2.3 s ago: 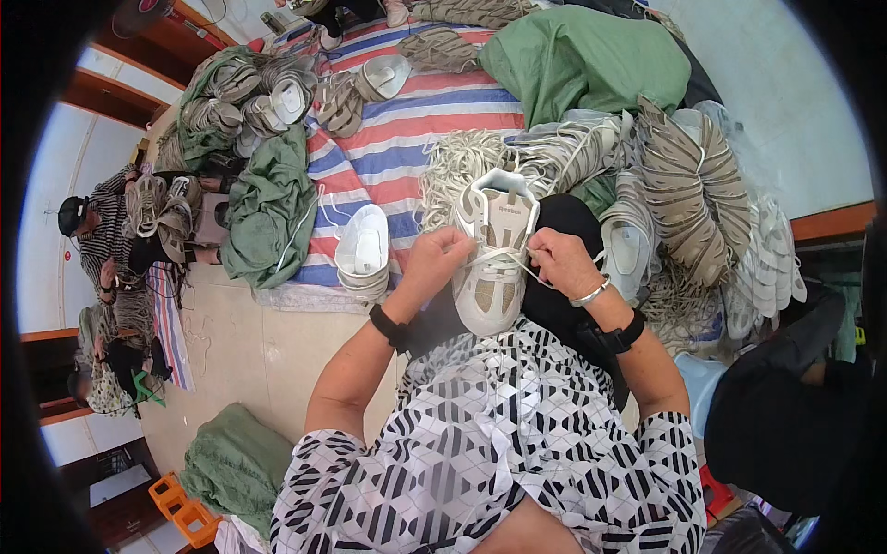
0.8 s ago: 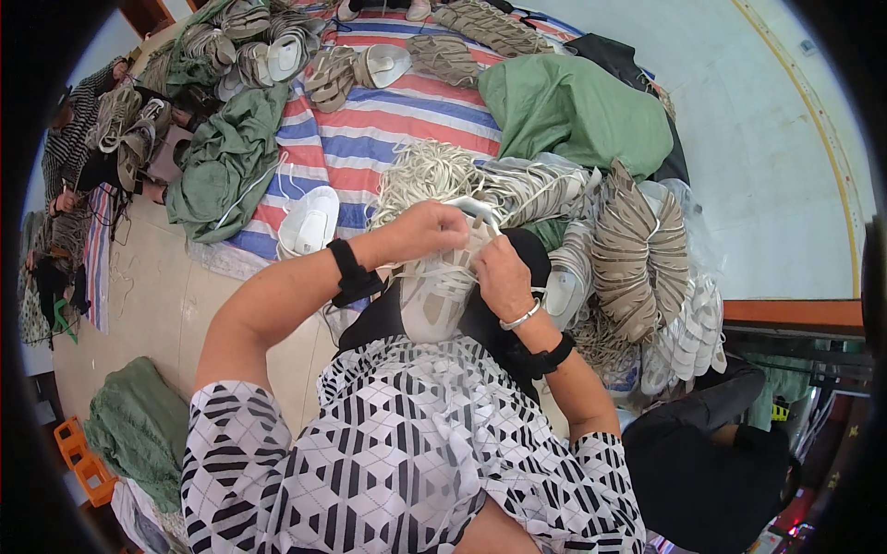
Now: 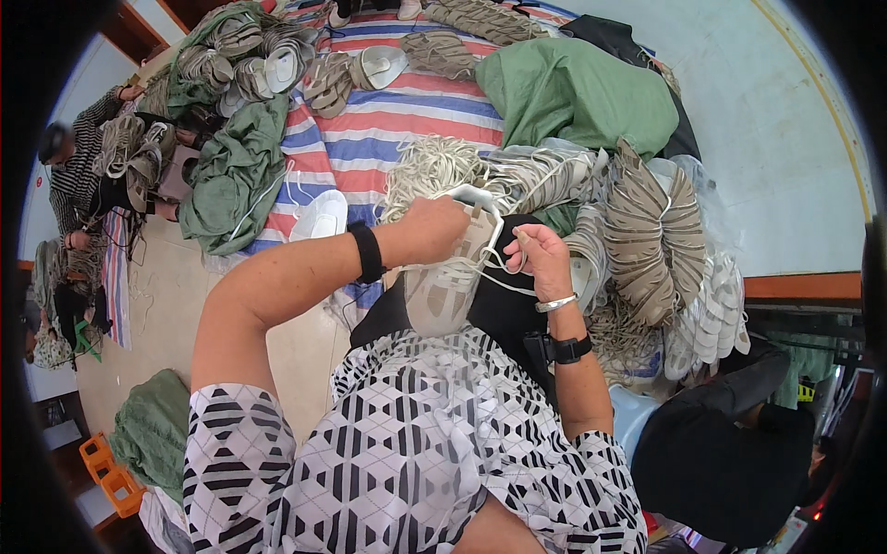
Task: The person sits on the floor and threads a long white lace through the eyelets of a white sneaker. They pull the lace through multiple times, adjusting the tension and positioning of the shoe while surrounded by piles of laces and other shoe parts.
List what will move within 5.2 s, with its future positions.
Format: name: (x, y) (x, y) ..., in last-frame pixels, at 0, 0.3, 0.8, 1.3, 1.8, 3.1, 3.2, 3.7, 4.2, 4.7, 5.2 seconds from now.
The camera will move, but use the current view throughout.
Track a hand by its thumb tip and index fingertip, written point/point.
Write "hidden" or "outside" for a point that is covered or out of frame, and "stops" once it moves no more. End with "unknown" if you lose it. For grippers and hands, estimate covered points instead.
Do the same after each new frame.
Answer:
long white shoelace: (474, 265) (474, 264) (504, 266) (474, 262) (479, 266) (472, 263) (472, 262) (472, 258) (465, 263) (453, 248) (466, 258)
left hand: (448, 240)/(449, 236) (453, 238)/(457, 236) (468, 257)/(472, 252) (473, 255)/(474, 243) (477, 245)/(480, 239) (450, 242)/(444, 239) (451, 242)/(444, 239) (456, 244)/(448, 236) (425, 189)/(446, 205) (244, 167)/(254, 168) (450, 261)/(456, 250)
right hand: (522, 231)/(515, 231) (528, 232)/(520, 229) (541, 225)/(538, 223) (484, 236)/(487, 233) (481, 252)/(486, 249) (480, 239)/(481, 243) (480, 240)/(483, 244) (505, 229)/(505, 243) (502, 249)/(493, 260) (667, 312)/(659, 324) (517, 255)/(516, 249)

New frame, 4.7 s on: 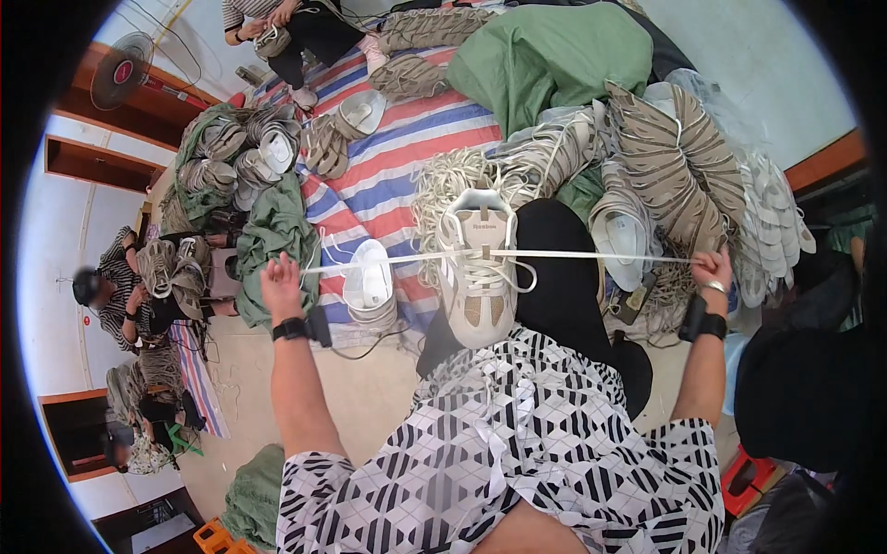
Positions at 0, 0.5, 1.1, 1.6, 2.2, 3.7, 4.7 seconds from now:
left hand: (273, 253)/(283, 251) (480, 272)/(481, 260) (452, 262)/(444, 260) (401, 218)/(403, 220) (339, 245)/(342, 243) (451, 263)/(453, 271) (458, 256)/(449, 257)
right hand: (721, 240)/(717, 255) (543, 241)/(540, 235) (600, 231)/(596, 226) (520, 284)/(524, 279) (547, 268)/(549, 269) (513, 251)/(515, 253) (516, 246)/(507, 244)

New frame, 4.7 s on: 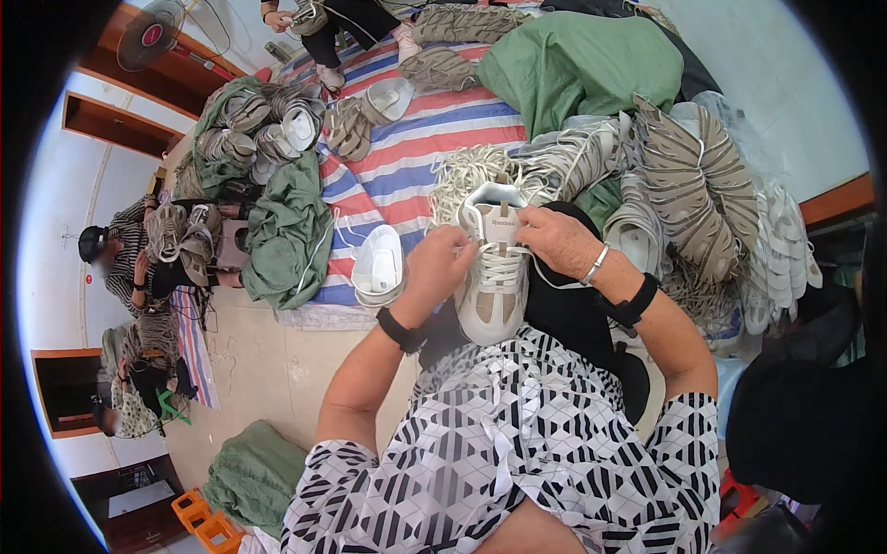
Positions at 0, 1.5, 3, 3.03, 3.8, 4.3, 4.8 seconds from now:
long white shoelace: (499, 260) (521, 245) (517, 245) (516, 245) (562, 262) (500, 246) (497, 252)
left hand: (474, 247)/(466, 248) (527, 264)/(516, 258) (497, 258)/(488, 246) (494, 260)/(486, 246) (557, 256)/(571, 242) (316, 181)/(325, 176) (401, 211)/(406, 210)
right hand: (533, 245)/(525, 241) (641, 111)/(634, 119) (589, 206)/(584, 218) (596, 201)/(591, 211) unknown

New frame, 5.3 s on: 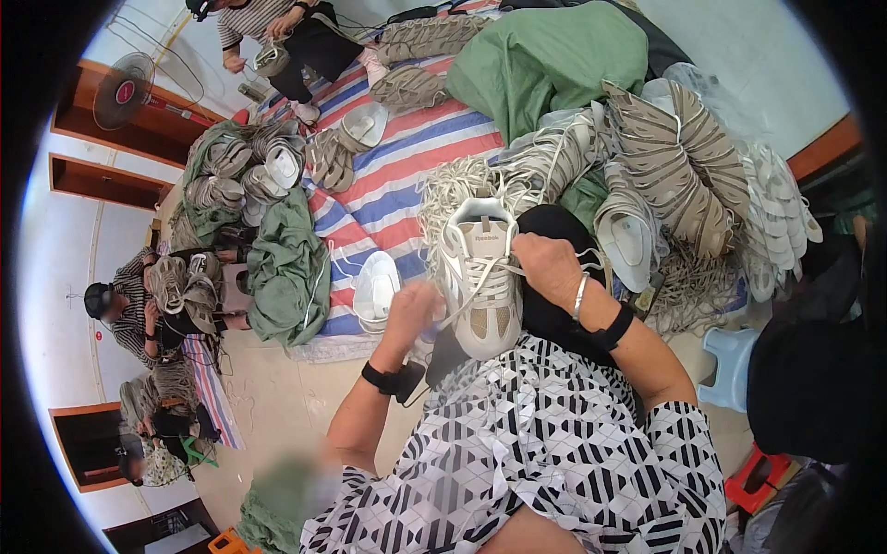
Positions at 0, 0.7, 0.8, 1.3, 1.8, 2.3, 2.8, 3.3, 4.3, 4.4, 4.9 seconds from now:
long white shoelace: (486, 271) (487, 272) (488, 273) (488, 277) (482, 264) (466, 299) (490, 258) (491, 263) (489, 269) (493, 266) (500, 264)
left hand: (432, 279)/(441, 293) (459, 258)/(454, 261) (465, 258)/(455, 257) (457, 265)/(465, 249) (453, 183)/(451, 188) (473, 233)/(495, 236) (372, 217)/(390, 219) (304, 233)/(311, 223) (379, 223)/(391, 212) (413, 227)/(425, 219) (462, 248)/(461, 262)
right hand: (521, 257)/(520, 255) (521, 252)/(518, 250) (520, 252)/(517, 250) (521, 249)/(519, 246) (465, 180)/(466, 185) (440, 273)/(440, 278) (632, 178)/(625, 190) (533, 234)/(530, 232) (519, 244)/(513, 239) (515, 245)/(515, 240) (533, 161)/(539, 166)

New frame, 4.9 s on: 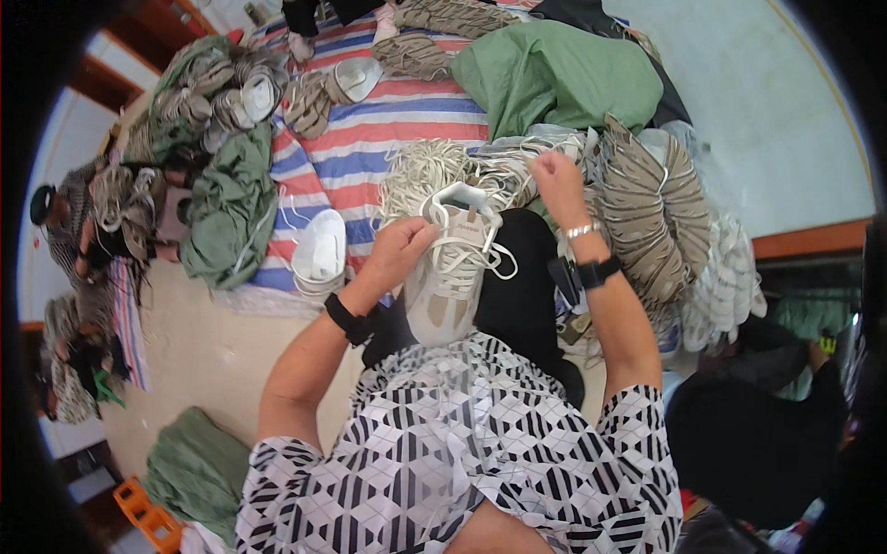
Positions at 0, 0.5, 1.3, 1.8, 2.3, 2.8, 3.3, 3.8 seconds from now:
white and beige sneaker upper: (450, 266) (438, 269) (432, 273) (433, 272) (438, 269) (444, 266) (395, 260) (416, 235)
long white shoelace: (464, 255) (466, 253) (465, 255) (462, 255) (474, 248) (455, 253) (391, 258) (421, 244)
left hand: (434, 230)/(427, 243) (440, 229)/(441, 245) (444, 224)/(432, 231) (444, 232)/(434, 247) (434, 247)/(434, 261) (402, 207)/(410, 207) (374, 246)/(354, 215) (409, 236)/(389, 203)
right hand: (528, 166)/(531, 173) (505, 258)/(506, 249) (465, 225)/(460, 218) (455, 234)/(457, 230) (528, 225)/(535, 223) (493, 248)/(491, 242) (557, 222)/(555, 222) (548, 254)/(542, 246)

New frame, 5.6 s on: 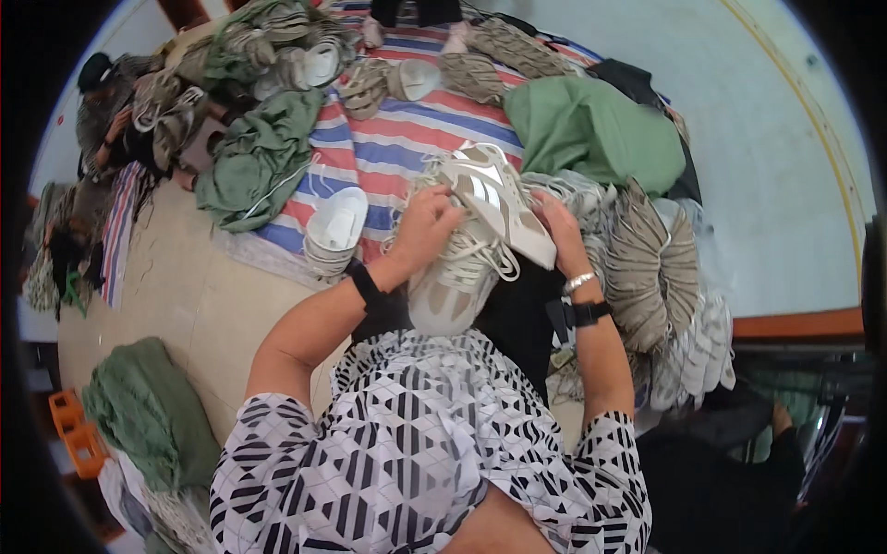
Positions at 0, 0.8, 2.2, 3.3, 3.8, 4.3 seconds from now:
white and beige sneaker upper: (452, 266) (450, 257) (445, 289) (460, 287) (442, 288) (447, 288)
white and beige sneaker upper: (499, 202) (581, 226) (469, 248) (483, 239) (456, 234) (450, 234)
left hand: (457, 212)/(447, 222) (451, 225)/(443, 194) (465, 225)/(466, 182) (466, 269)/(471, 209) (441, 269)/(430, 215) (439, 274)/(428, 214)
right hand: (539, 208)/(527, 199) (609, 265)/(615, 254) (493, 237)/(501, 215) (479, 237)/(504, 229) (578, 370)/(574, 370) (563, 368)/(563, 372)

